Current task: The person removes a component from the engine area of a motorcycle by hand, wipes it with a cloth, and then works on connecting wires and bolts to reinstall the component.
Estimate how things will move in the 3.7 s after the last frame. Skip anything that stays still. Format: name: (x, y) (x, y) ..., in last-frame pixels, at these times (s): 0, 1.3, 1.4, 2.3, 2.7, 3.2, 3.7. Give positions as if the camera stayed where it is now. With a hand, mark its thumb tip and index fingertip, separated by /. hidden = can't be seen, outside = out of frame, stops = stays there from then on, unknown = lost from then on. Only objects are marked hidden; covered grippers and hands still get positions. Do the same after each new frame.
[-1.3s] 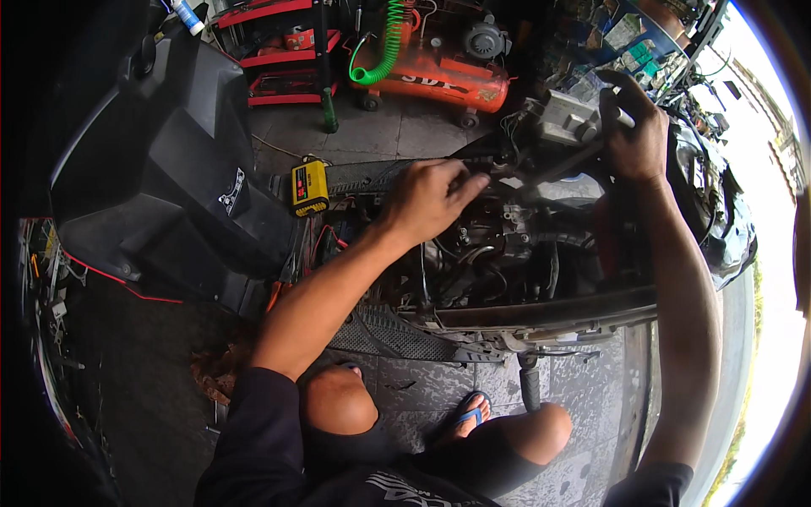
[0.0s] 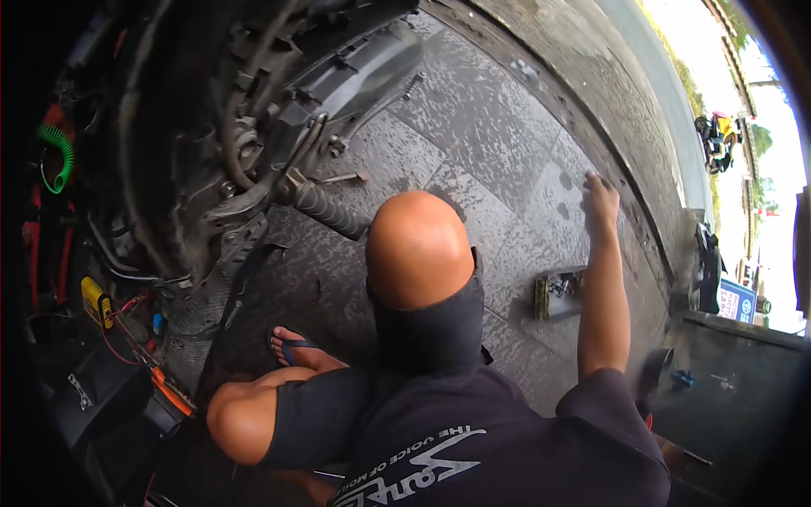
orange-handled pliers: (170, 389) (170, 389) (170, 389) (174, 372) (176, 382) (258, 411) (314, 416)
small metal parts tray: (560, 294) (359, 233) (345, 242) hidden hidden hidden hidden
left hand: (271, 439)/(276, 439) (330, 415)/(334, 420) (331, 407)/(335, 411) (183, 378)/(173, 385) (185, 383)/(181, 390) (258, 408)/(261, 413) (319, 412)/(318, 419)
right hand: (592, 173)/(588, 179) (340, 288)/(347, 281) (342, 317)/(348, 309) (310, 288)/(321, 276) (283, 340)/(289, 327) (267, 358)/(271, 350) (271, 330)/(281, 313)

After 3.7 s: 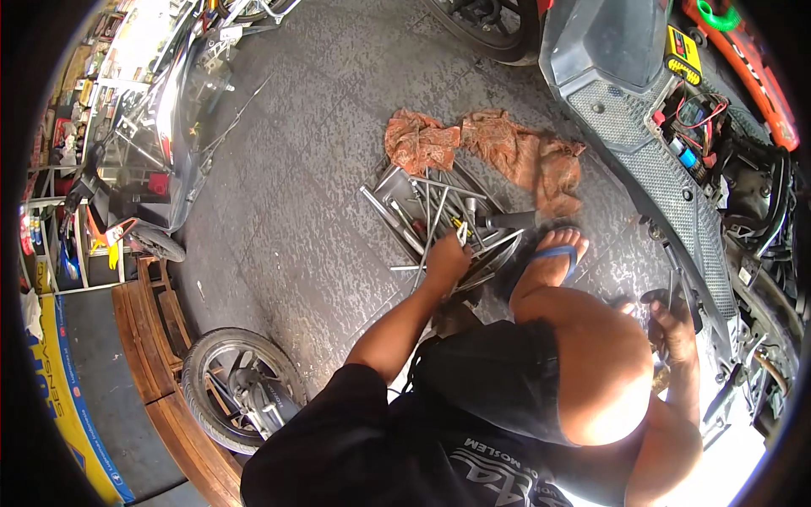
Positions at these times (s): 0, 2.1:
left hand: (468, 246)/(455, 239) (709, 332)/(726, 311)

